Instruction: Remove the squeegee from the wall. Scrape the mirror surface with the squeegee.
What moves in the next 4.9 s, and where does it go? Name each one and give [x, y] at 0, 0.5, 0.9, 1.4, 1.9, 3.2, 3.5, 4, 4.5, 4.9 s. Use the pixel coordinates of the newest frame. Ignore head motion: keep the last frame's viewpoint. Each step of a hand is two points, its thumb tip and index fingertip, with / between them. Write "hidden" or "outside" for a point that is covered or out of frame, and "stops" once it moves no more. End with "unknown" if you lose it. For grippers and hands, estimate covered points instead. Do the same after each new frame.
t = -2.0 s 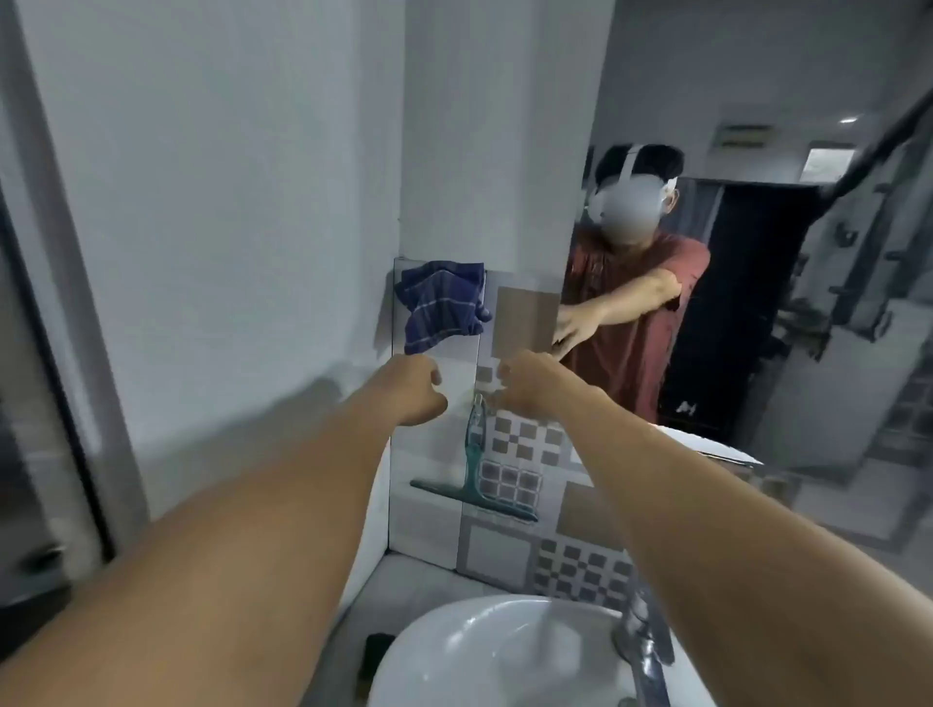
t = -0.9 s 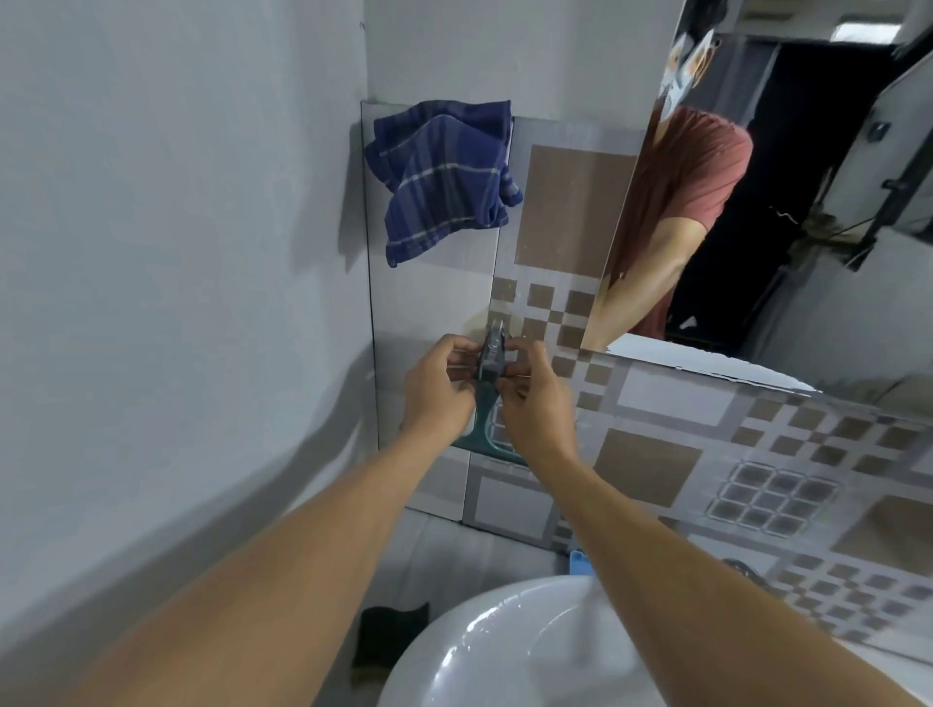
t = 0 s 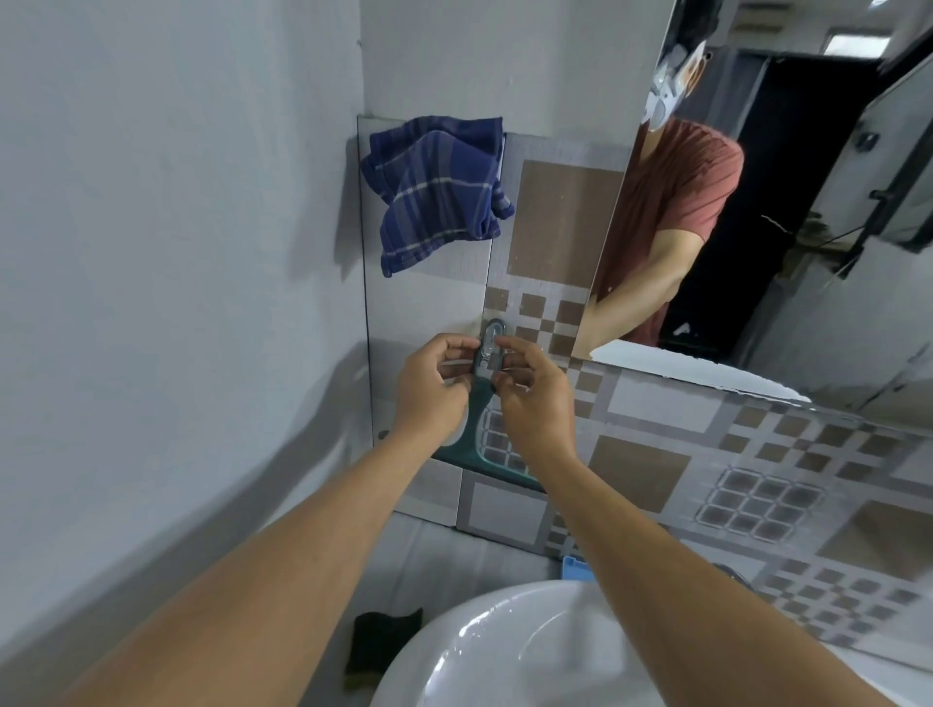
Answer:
teal squeegee: [475, 424] [477, 416] [530, 426] [898, 457] outside outside outside outside outside outside
left hand: [471, 379]/[477, 347] [471, 354]/[476, 317] [523, 329]/[535, 266] [914, 313]/outside outside outside outside [800, 87]/outside [783, 100]/outside [783, 98]/outside
right hand: [503, 379]/[498, 339] [509, 347]/[503, 302] [570, 326]/[564, 261] outside outside outside outside outside outside outside

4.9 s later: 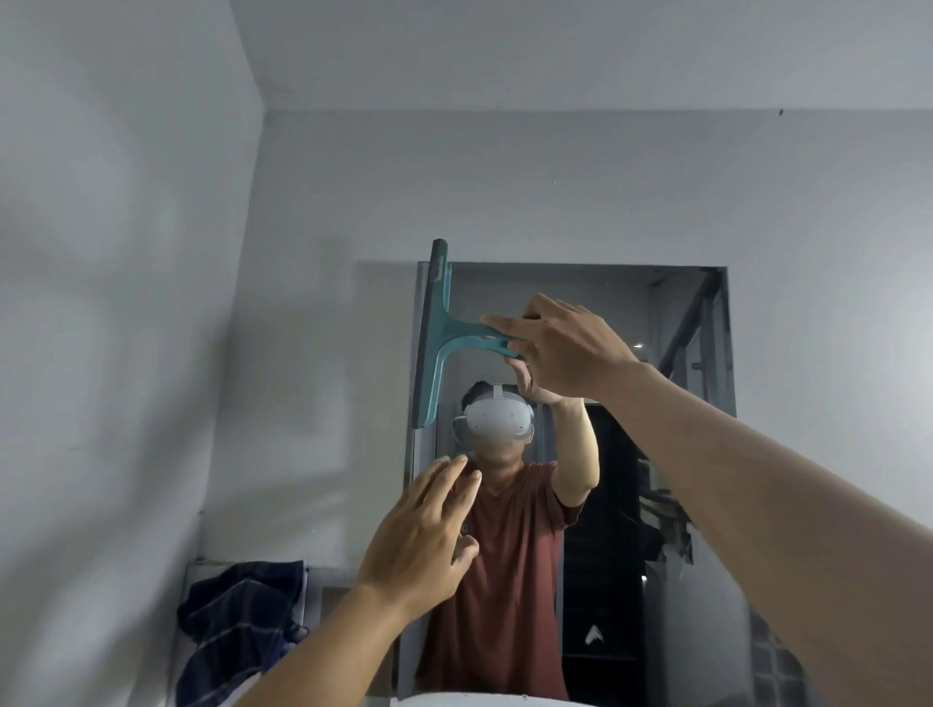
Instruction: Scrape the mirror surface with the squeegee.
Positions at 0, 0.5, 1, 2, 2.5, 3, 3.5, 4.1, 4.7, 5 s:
teal squeegee: [458, 331] [461, 343] [509, 337] [612, 340] [654, 335] [671, 344] [681, 379] [635, 412] [531, 420] [518, 426]
left hand: [474, 543]/[471, 474] [472, 544]/[470, 475] [476, 552]/[467, 468] [472, 562]/[468, 469] [470, 558]/[464, 471] [470, 562]/[467, 470] [464, 565]/[461, 473] [447, 611]/[450, 525] [446, 616]/[443, 542] [446, 615]/[444, 538]
right hand: [513, 336]/[485, 309] [507, 345]/[482, 317] [560, 346]/[535, 316] [658, 362]/[641, 325] [716, 357]/[692, 327] [723, 380]/[706, 344] [700, 433]/[694, 396] [615, 437]/[616, 444] [491, 451]/[503, 451] [481, 465]/[512, 444]

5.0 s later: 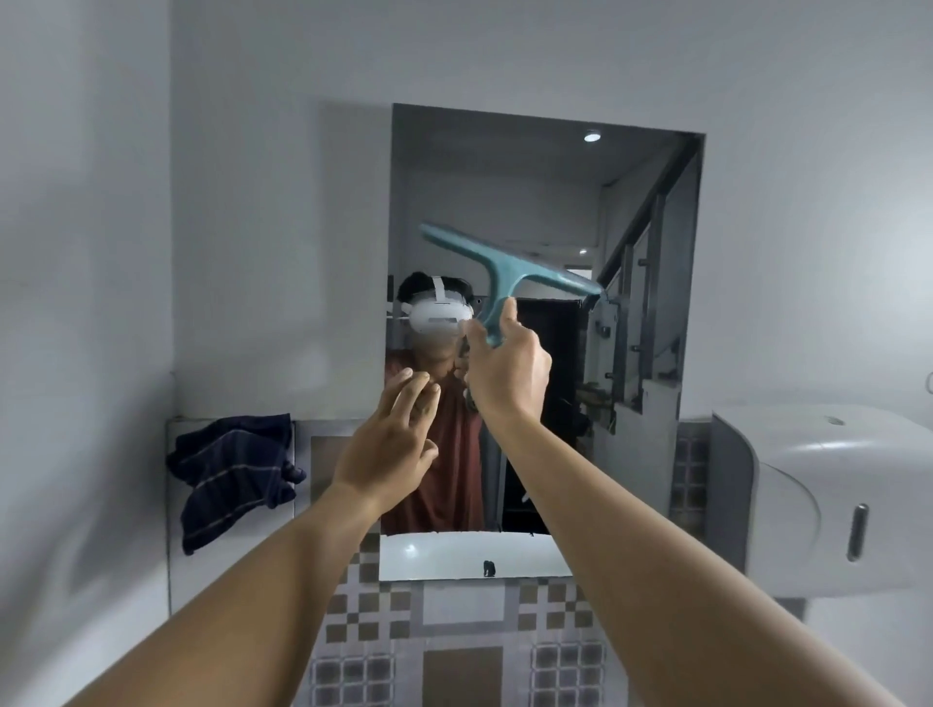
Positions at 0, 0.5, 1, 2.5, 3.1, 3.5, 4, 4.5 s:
teal squeegee: [503, 281] [480, 298] [500, 310] [626, 355] [590, 394] [559, 418] [493, 434] [473, 467]
left hand: [430, 453]/[426, 391] [428, 458]/[420, 396] [429, 455]/[419, 407] [432, 456]/[425, 393] [429, 394]/[428, 327] [416, 374]/[415, 330] [407, 340]/[422, 294] [401, 341]/[424, 297]
right hand: [466, 318]/[495, 301] [489, 343]/[503, 306] [541, 342]/[534, 306] [646, 411]/[651, 370] [569, 440]/[600, 409] [532, 468]/[567, 438] [475, 491]/[503, 449] [483, 534]/[493, 479]

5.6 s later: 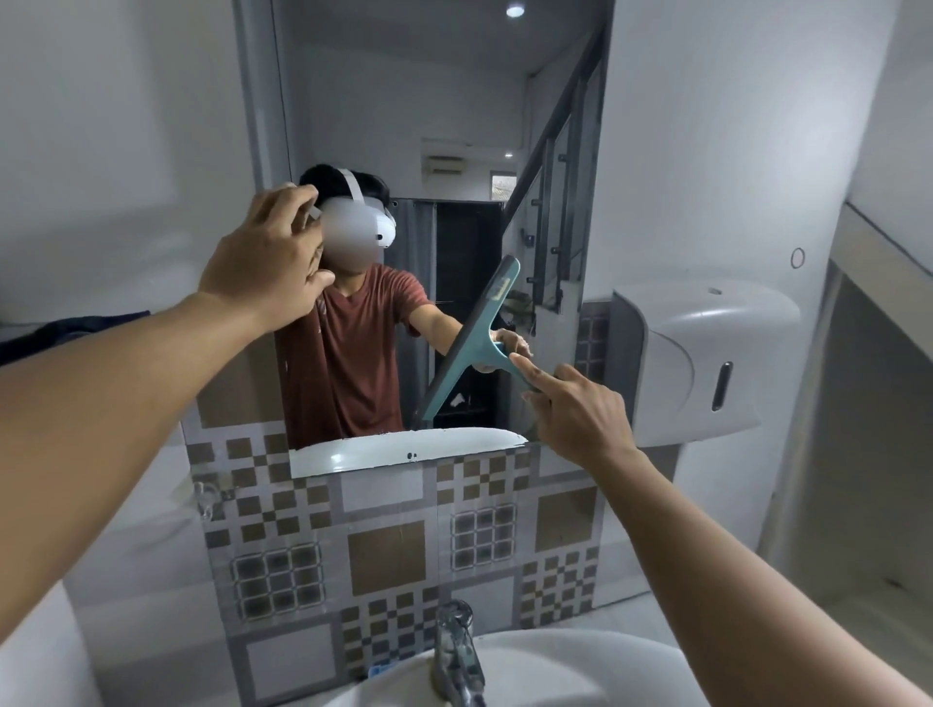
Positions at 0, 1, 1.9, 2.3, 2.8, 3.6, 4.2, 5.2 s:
teal squeegee: [485, 351] [526, 370] [466, 426] [421, 445] [374, 470] [389, 478] [468, 455] [528, 463]
left hand: [323, 283]/[311, 225] [333, 338]/[330, 276] [318, 345]/[327, 287] [308, 333]/[320, 281] [308, 334]/[320, 282] [311, 338]/[322, 287] stops
right hand: [531, 385]/[520, 347] [544, 418]/[548, 379] [437, 464]/[472, 443] [387, 493]/[422, 464] [345, 529]/[379, 489] [429, 515]/[413, 468] [522, 483]/[496, 447] [526, 516]/[537, 484]

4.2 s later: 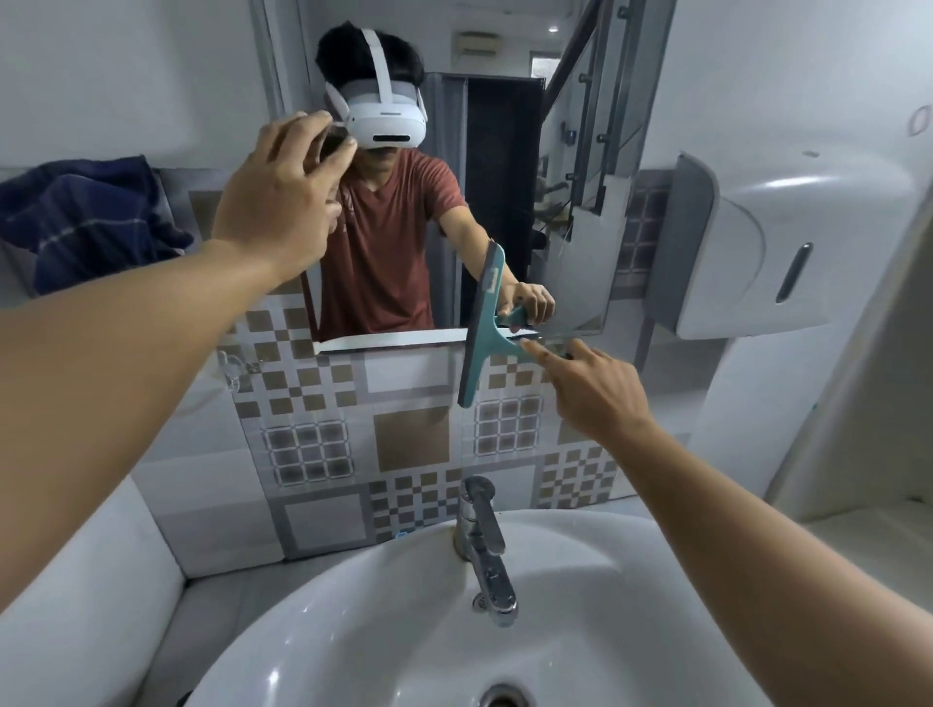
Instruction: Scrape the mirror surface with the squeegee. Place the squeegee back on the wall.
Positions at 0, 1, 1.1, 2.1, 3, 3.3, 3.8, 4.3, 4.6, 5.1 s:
teal squeegee: [496, 340] [559, 353] [551, 353] [373, 384] [438, 399] [449, 404] [443, 404] [327, 544] [269, 527] [222, 474]
left hand: [325, 198]/[335, 137] [323, 202]/[332, 137] [325, 204]/[329, 132] [322, 210]/[329, 136] [442, 414]/[468, 373] [489, 398]/[497, 365] [520, 350]/[508, 278] [354, 360]/[300, 267] [251, 385]/[192, 286] [215, 401]/[186, 337]
right hand: [552, 370]/[526, 332] [554, 404]/[567, 374] [539, 402]/[549, 381] [360, 437]/[383, 396] [510, 437]/[506, 400] [558, 419]/[532, 370] [602, 289]/[558, 204] [391, 299]/[341, 174] [268, 315]/[226, 229] [228, 370]/[200, 324]

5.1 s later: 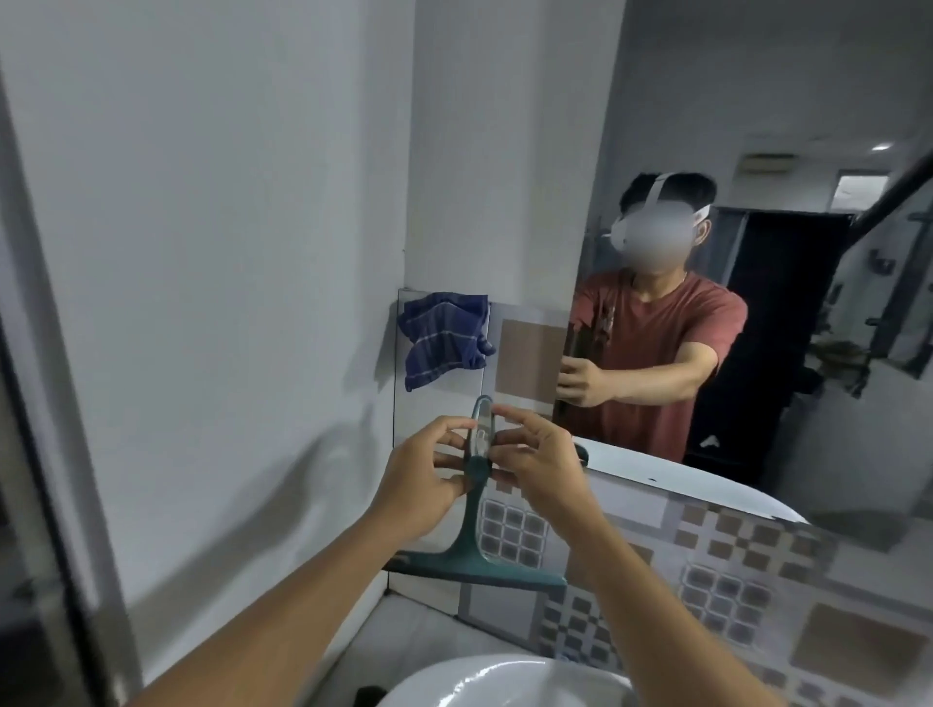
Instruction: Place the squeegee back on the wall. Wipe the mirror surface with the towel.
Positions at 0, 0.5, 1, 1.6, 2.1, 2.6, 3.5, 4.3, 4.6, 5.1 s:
teal squeegee: [468, 532] [463, 510] [467, 508] [469, 503] [467, 511] [467, 511] [467, 511] hidden hidden hidden
blue plaid towel: [445, 337] [445, 337] [445, 337] [445, 337] [445, 337] [450, 338] [547, 315] [763, 205] [811, 95] [764, 2]
left hand: [481, 476]/[480, 425] [478, 470]/[478, 424] [471, 475]/[474, 438] [472, 482]/[477, 450] [443, 393]/[449, 374] [427, 294]/[436, 274] [524, 244]/[533, 247] [784, 111]/[787, 117] [670, 135]/[671, 78] [653, 146]/[652, 64]
right hand: [494, 455]/[487, 416] [488, 452]/[487, 417] [486, 463]/[490, 429] [493, 469]/[481, 435] [505, 388]/[491, 389] [479, 296]/[482, 282] [622, 256]/[591, 248] [771, 190]/[853, 122] [825, 71]/outside outside

